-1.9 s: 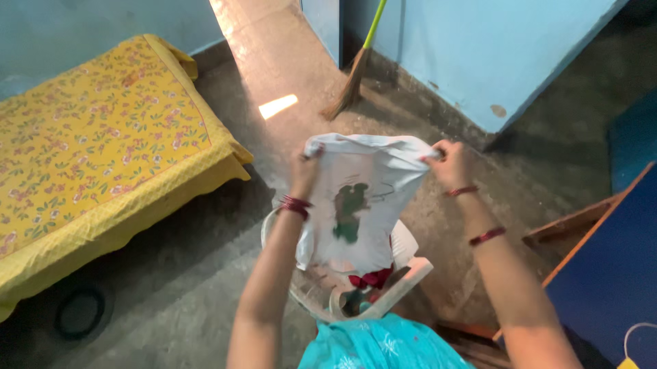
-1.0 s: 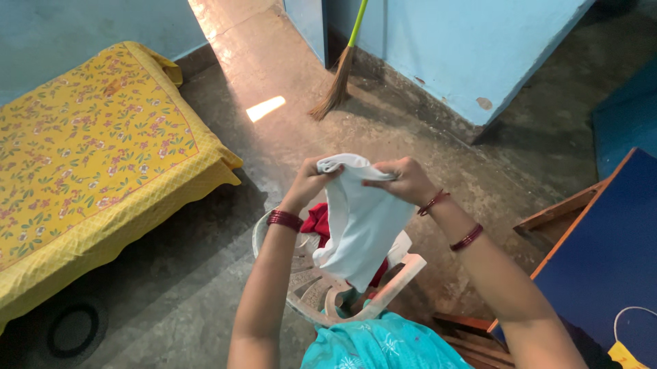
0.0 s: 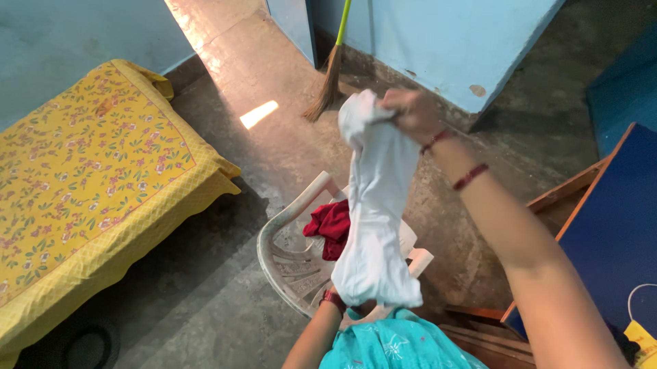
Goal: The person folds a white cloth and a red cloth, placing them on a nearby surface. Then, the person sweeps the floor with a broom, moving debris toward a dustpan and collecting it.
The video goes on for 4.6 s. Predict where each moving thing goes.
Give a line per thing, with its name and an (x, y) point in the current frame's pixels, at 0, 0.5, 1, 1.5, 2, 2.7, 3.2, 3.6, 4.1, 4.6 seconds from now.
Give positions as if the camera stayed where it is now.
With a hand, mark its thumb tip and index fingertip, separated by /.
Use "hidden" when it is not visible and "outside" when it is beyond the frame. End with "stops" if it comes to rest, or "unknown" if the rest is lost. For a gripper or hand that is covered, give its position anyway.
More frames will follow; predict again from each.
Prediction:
white printed cloth: (377, 200) (361, 235) (415, 247) (630, 257) (598, 321) (638, 342) (584, 316) stops
red cloth: (331, 225) (331, 225) (331, 225) (331, 225) (331, 225) (331, 225) (331, 225) (331, 225) (354, 196) (342, 174)
left hand: (372, 250)/(384, 248) (374, 236)/(381, 226) (399, 234)/(395, 237) (410, 239)/(415, 240) (425, 261)/(428, 264) (424, 275)/(428, 278) (395, 276)/(399, 278) (360, 275)/(364, 277) (338, 281)/(340, 282) (338, 253)/(341, 254)
right hand: (386, 115)/(380, 110) (387, 260)/(374, 230) (420, 249)/(413, 226) (591, 281)/(599, 267) (579, 318)/(573, 325) (575, 316)/(633, 344) (535, 296)/(577, 300) (400, 267)/(401, 254) (361, 241)/(366, 230) (351, 233)/(351, 232)

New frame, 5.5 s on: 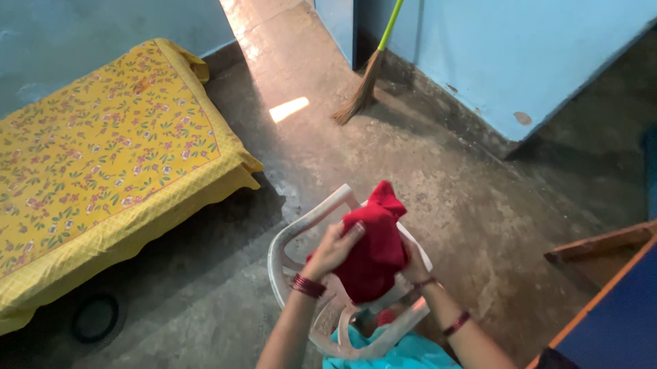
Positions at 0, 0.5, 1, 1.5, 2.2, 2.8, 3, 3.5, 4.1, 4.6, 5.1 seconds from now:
red cloth: (371, 244) (346, 254) (366, 255) (412, 257) (410, 269) (387, 284) (388, 273) (344, 281) (352, 309) (381, 305) (390, 304)
left hand: (357, 229)/(364, 229) (234, 195)/(248, 187) (353, 261)/(351, 238) (391, 269)/(399, 265) (385, 257)/(401, 259) (344, 235)/(345, 225) (327, 224)/(325, 212) (291, 204)/(278, 187) (383, 240)/(383, 200) (375, 251)/(383, 240) (375, 234)/(386, 235)
right hand: (389, 247)/(388, 226) (430, 218)/(432, 216) (425, 211)/(424, 209) (459, 211)/(452, 199) (458, 233)/(434, 218) (447, 240)/(434, 236) (460, 232)/(464, 222) (405, 311)/(403, 307) (383, 252)/(387, 240) (426, 232)/(422, 223) (409, 308)/(391, 299)

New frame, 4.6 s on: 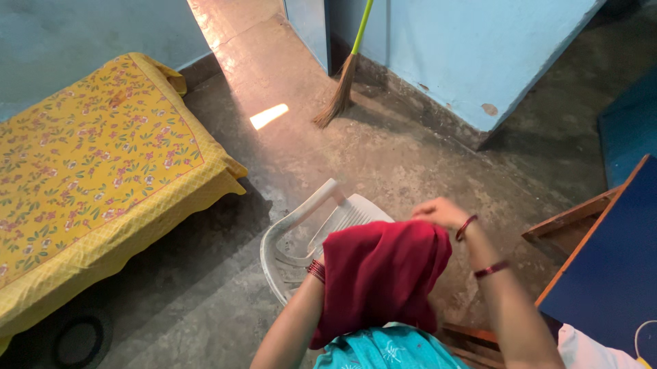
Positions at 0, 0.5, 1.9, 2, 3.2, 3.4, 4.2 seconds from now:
red cloth: (382, 279) (393, 271) (477, 255) (498, 266) outside (624, 356) (624, 356)
left hand: (369, 237)/(375, 227) (368, 221)/(378, 222) (425, 246)/(431, 250) (430, 247)/(432, 249) (373, 282)/(378, 284) (357, 287)/(363, 288) (294, 304)/(300, 300)
right hand: (414, 216)/(410, 209) (406, 286)/(388, 281) (460, 288)/(445, 273) (480, 295)/(473, 280) outside (556, 336)/(577, 365) (363, 274)/(371, 262)

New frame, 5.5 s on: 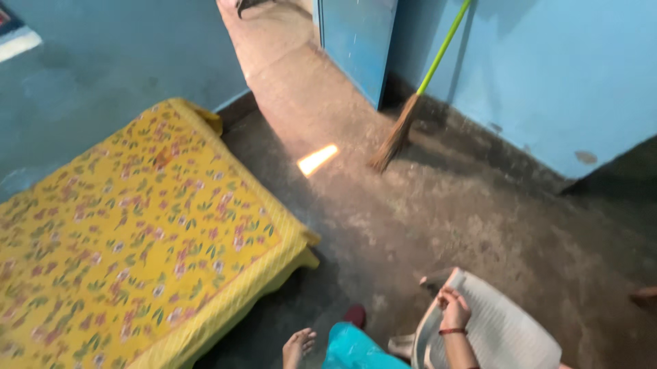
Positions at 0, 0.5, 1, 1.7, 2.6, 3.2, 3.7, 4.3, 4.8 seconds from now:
broom with green handle: (418, 94) (418, 94) (418, 94) (423, 92) (424, 121) (390, 162) (402, 172) (430, 272) (435, 263)
left hand: (305, 324)/(311, 324) (336, 208)/(339, 208) (377, 149)/(382, 149) (389, 106)/(390, 108) (391, 106)/(391, 106) (340, 159)/(342, 158) (358, 184)/(361, 185) (356, 275)/(361, 274) (378, 348)/(381, 346)
right hand: (443, 289)/(443, 283) (428, 191)/(427, 186) (457, 132)/(457, 129) (459, 34)/(455, 30) (482, 92)/(461, 89) (430, 191)/(433, 176) (431, 236)/(439, 219) (407, 306)/(412, 306) outside/(450, 360)

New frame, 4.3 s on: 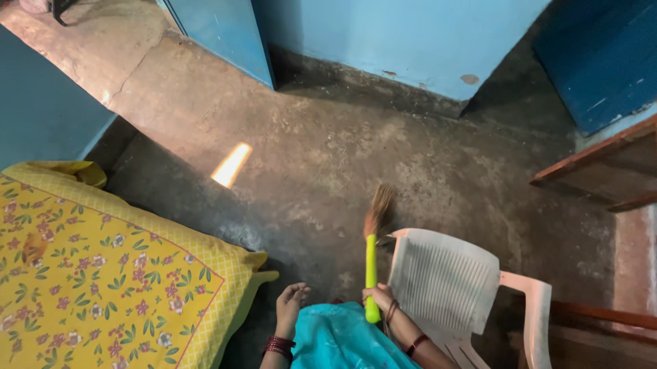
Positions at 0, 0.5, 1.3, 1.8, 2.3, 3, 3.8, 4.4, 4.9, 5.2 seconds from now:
broom with green handle: (371, 236) (372, 230) (580, 270) (534, 306) (589, 253) (587, 260) (510, 211) (521, 234) (543, 292) (518, 274)
white plastic chair: (457, 307) (457, 307) (434, 303) (423, 293) (431, 299) stops
left hand: (302, 286)/(306, 281) (347, 344)/(350, 339) outside (446, 357)/(429, 345) (485, 366)/(480, 351) (520, 344)/(517, 332) (505, 343)/(501, 337) (507, 354)/(502, 346) outside outside
right hand: (359, 290)/(364, 286) (418, 347)/(410, 320) outside/(599, 358) outside (598, 352)/(601, 337) (577, 308)/(580, 307) (558, 309)/(550, 277) (607, 356)/(600, 316) (567, 349)/(561, 340) outside/(599, 364)

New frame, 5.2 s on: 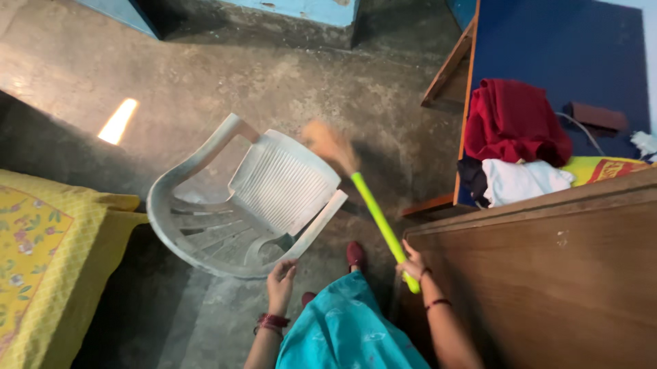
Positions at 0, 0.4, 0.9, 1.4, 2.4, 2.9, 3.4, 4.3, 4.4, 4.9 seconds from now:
broom with green handle: (355, 174) (385, 221) (357, 196) (370, 231) (370, 185) (388, 180) (382, 113) (330, 170) (307, 168) (344, 160)
white plastic chair: (254, 200) (254, 200) (244, 196) (265, 180) (425, 116) (447, 109) (448, 121) stops
left hand: (293, 267)/(293, 260) (248, 269)/(214, 268) (226, 251)/(211, 250) (247, 232)/(236, 222) (407, 128)/(406, 116) (459, 127)/(441, 103) (304, 185)/(307, 185) (331, 231)/(331, 226) (337, 235)/(332, 227) (339, 249)/(336, 241)
right hand: (390, 263)/(396, 231) (368, 274)/(372, 265) (369, 303)/(376, 272) (364, 304)/(372, 281) (382, 191)/(388, 187) (426, 182)/(425, 182) (425, 157)/(430, 148) (332, 232)/(335, 221) (329, 227)/(330, 213) (337, 245)/(344, 232)

